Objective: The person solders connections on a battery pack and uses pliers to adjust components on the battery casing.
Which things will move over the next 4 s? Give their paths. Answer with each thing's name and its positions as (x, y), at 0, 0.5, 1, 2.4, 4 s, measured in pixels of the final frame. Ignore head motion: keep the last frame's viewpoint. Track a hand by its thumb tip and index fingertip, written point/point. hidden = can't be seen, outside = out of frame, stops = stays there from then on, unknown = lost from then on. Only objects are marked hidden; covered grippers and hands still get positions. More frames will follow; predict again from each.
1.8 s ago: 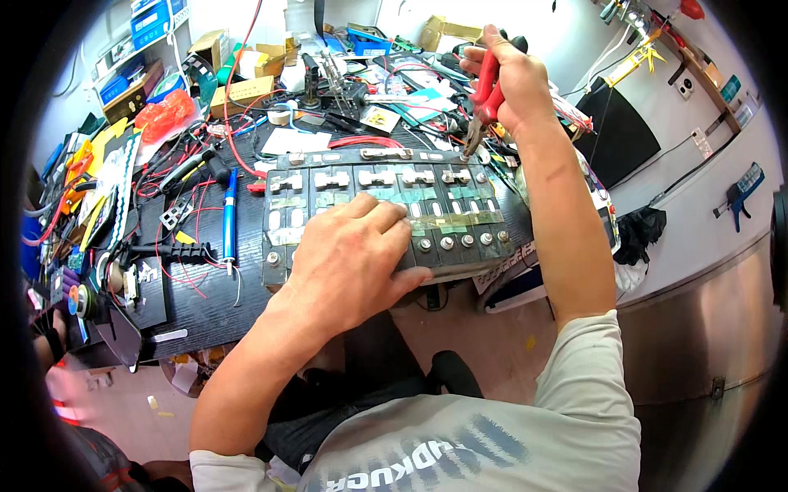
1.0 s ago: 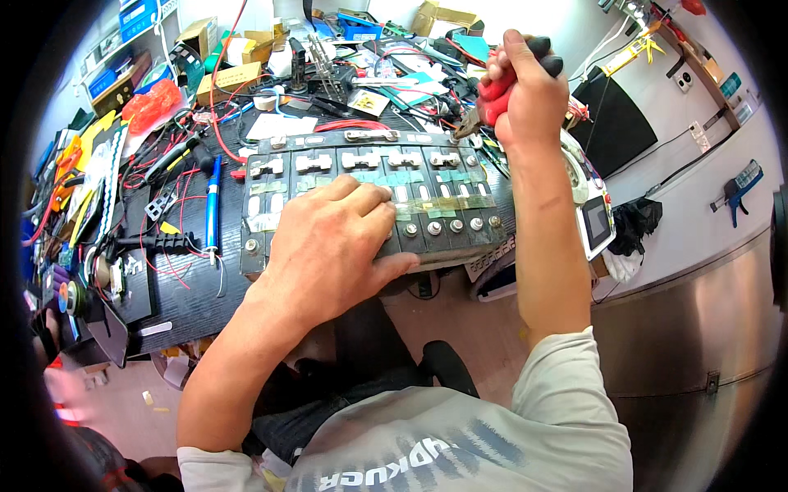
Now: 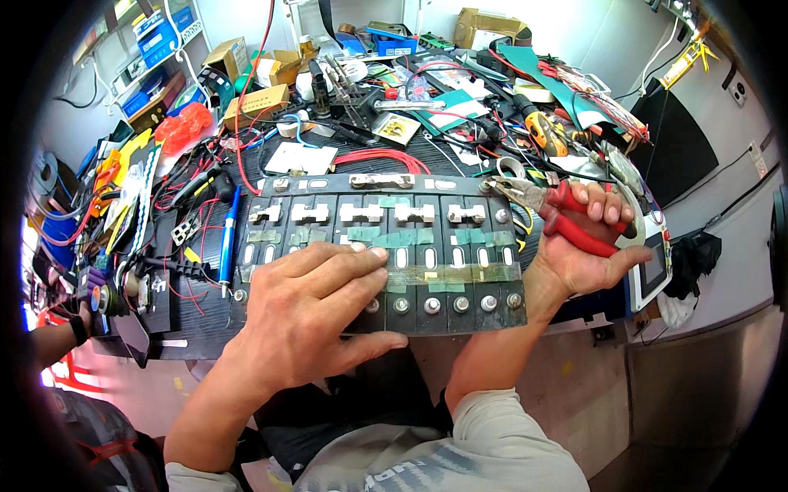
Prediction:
red-handled pliers: (560, 209) (563, 196) (555, 154) (509, 114) hidden
right hand: (654, 263)/(628, 220) (666, 216)/(634, 180) (646, 110)/(605, 62) (541, 5)/(481, 31) unknown

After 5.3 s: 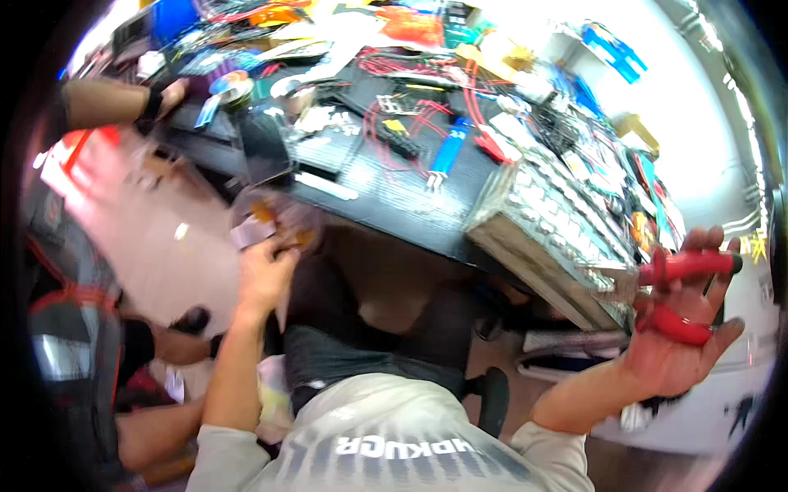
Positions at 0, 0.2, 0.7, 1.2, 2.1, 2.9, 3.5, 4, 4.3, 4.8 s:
red-handled pliers: (659, 287) (697, 312) (683, 257) (675, 234) (664, 278) (688, 348) (634, 308) (497, 229) (654, 265) (689, 246)
left hand: (339, 250)/(337, 244) (281, 218)/(277, 213) (271, 235)/(269, 237) (261, 236)/(260, 246) (517, 306)/(538, 293) (591, 323)/(605, 286) (541, 282)/(540, 274) (363, 234)/(373, 237) (275, 218)/(276, 222) (267, 200)/(257, 213)
right hand: (734, 331)/(719, 239) (751, 369)/(757, 297) (728, 260)/(723, 227) (713, 213)/(696, 191) (694, 306)/(689, 291) (710, 398)/(713, 377) (710, 344)/(707, 300) (656, 234)/(588, 126) (745, 300)/(731, 217) (738, 247)/(735, 221)

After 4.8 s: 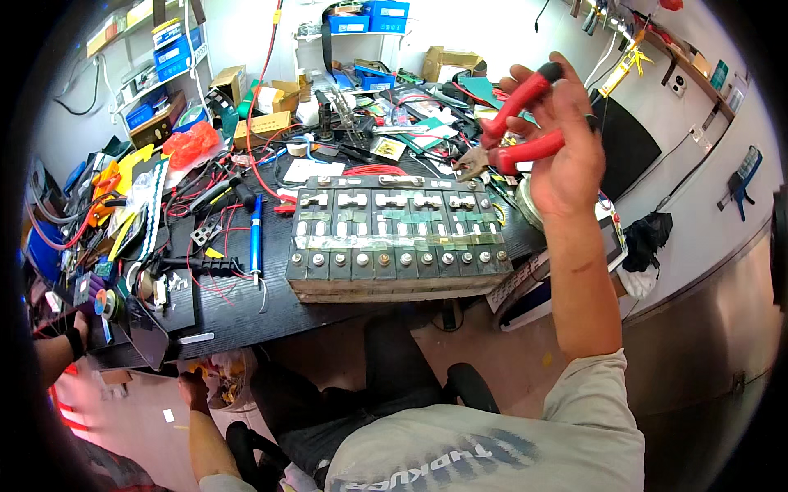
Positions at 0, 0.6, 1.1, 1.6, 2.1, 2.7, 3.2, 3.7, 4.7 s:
red-handled pliers: (511, 135) (446, 136) (421, 135) (457, 70) (486, 122) (524, 228) (500, 259) (579, 246) (505, 223)
grey multi-cell battery pack: (399, 234) (399, 234) (399, 234) (399, 234) (399, 234) (399, 234) (389, 239) (382, 242) (378, 241)
left hand: (197, 364)/(199, 380) (266, 399)/(254, 398) (395, 297)/(382, 274) (416, 264)/(374, 244) (406, 260)/(369, 243) (389, 256)/(365, 242) (368, 246)/(351, 237) (370, 247)/(335, 240) (364, 242)/(336, 240)
right hand: (568, 82)/(551, 58) (464, 77)/(466, 58) (402, 78)/(421, 59) (448, 5)/(450, 19) (520, 60)/(497, 47) (514, 182)/(496, 175) (503, 209)/(481, 210) (639, 251)/(643, 180) (548, 243)/(575, 162)

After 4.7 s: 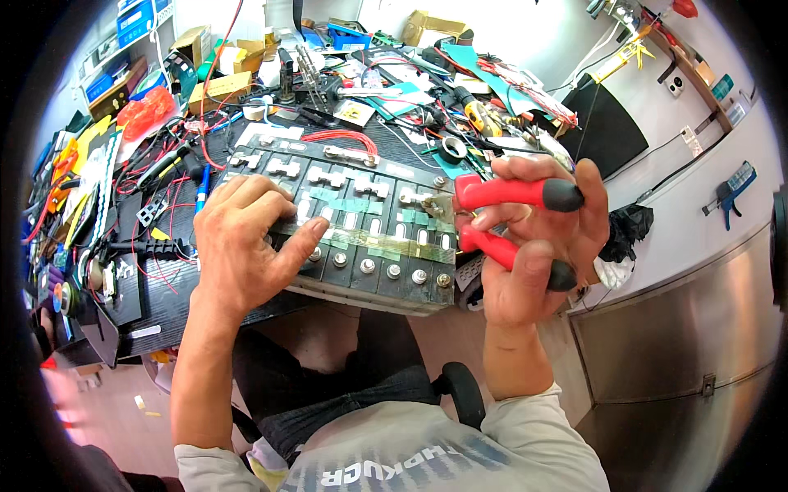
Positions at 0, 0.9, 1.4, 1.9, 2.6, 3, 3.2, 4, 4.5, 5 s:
red-handled pliers: (490, 215) (486, 210) (466, 212) (473, 176) (629, 242) (508, 345) (492, 330) (472, 345) (495, 321) (545, 179)
left hand: (317, 223)/(284, 220) (312, 219)/(287, 217) (313, 222)/(286, 218) (317, 221)/(288, 218) (308, 216)/(284, 217) (307, 218)/(284, 218) (302, 228)/(285, 220) (299, 225)/(288, 218) (296, 212)/(286, 213) (307, 227)/(281, 222)
right hand: (547, 250)/(586, 147) (565, 224)/(588, 131) (504, 247)/(584, 148) (509, 98)/(543, 83) (673, 201)/(676, 175) (518, 330)/(531, 304) (495, 321)/(505, 294) (463, 322)/(463, 301) (506, 312)/(509, 275) (631, 169)/(608, 111)

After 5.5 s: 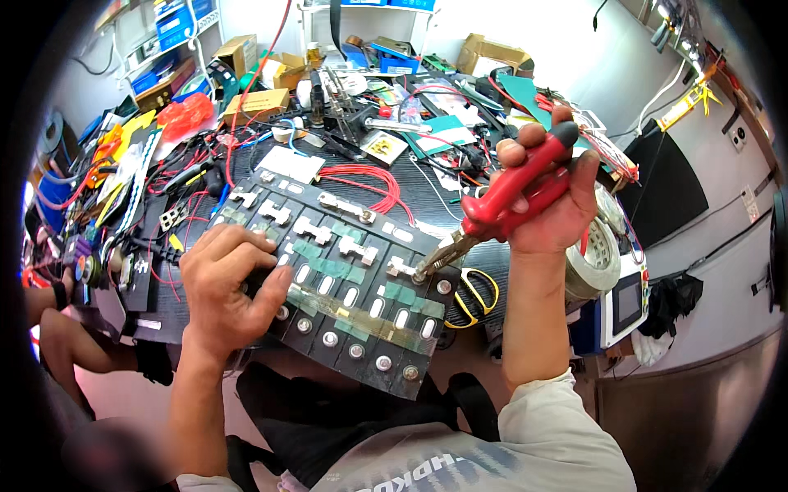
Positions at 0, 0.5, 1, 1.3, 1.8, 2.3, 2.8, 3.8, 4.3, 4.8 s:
red-handled pliers: (499, 209) (494, 211) (453, 219) (485, 216) (449, 267) (329, 271) (408, 251) (470, 267) (463, 205) (455, 226)
grey multi-cell battery pack: (330, 283) (335, 286) (343, 293) stops
right hand: (604, 157)/(563, 103) (601, 140)/(548, 118) (451, 63)/(370, 119) (558, 123)/(415, 102) (360, 216)/(348, 227) (185, 272)/(262, 278) (457, 105)/(297, 164) (583, 181)/(436, 211) (543, 60)/(471, 98) (515, 82)/(396, 103)

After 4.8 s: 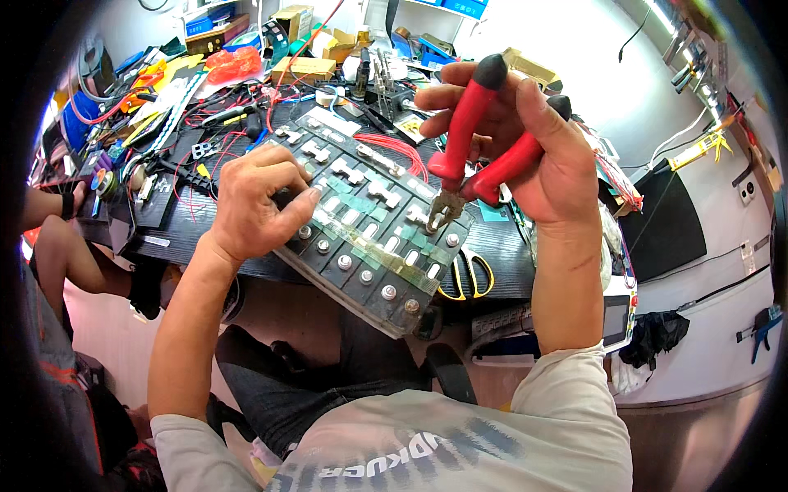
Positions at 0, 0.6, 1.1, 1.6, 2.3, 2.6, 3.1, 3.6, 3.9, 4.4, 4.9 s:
red-handled pliers: (478, 166) (501, 221) (508, 225) (499, 167) (495, 156) (475, 163) (472, 170) (457, 171) (455, 162) (471, 167) (437, 169)
left hand: (311, 192)/(296, 195) (309, 192)/(295, 195) (305, 195)/(293, 194) (303, 192)/(294, 191) (294, 188)/(288, 190) (295, 190)/(287, 191) (281, 208)/(284, 158) (296, 195)/(295, 190) (297, 190)/(289, 191) (334, 189)/(328, 177) (453, 217)/(467, 147)
right hand: (533, 69)/(449, 73) (614, 246)/(536, 211) (624, 290)/(545, 223) (614, 109)/(508, 51) (594, 60)/(461, 24) (532, 40)/(399, 62) (502, 38)/(352, 89) (473, 45)/(340, 104) (453, 42)/(351, 92) (508, 62)/(429, 72) (494, 55)/(465, 55)

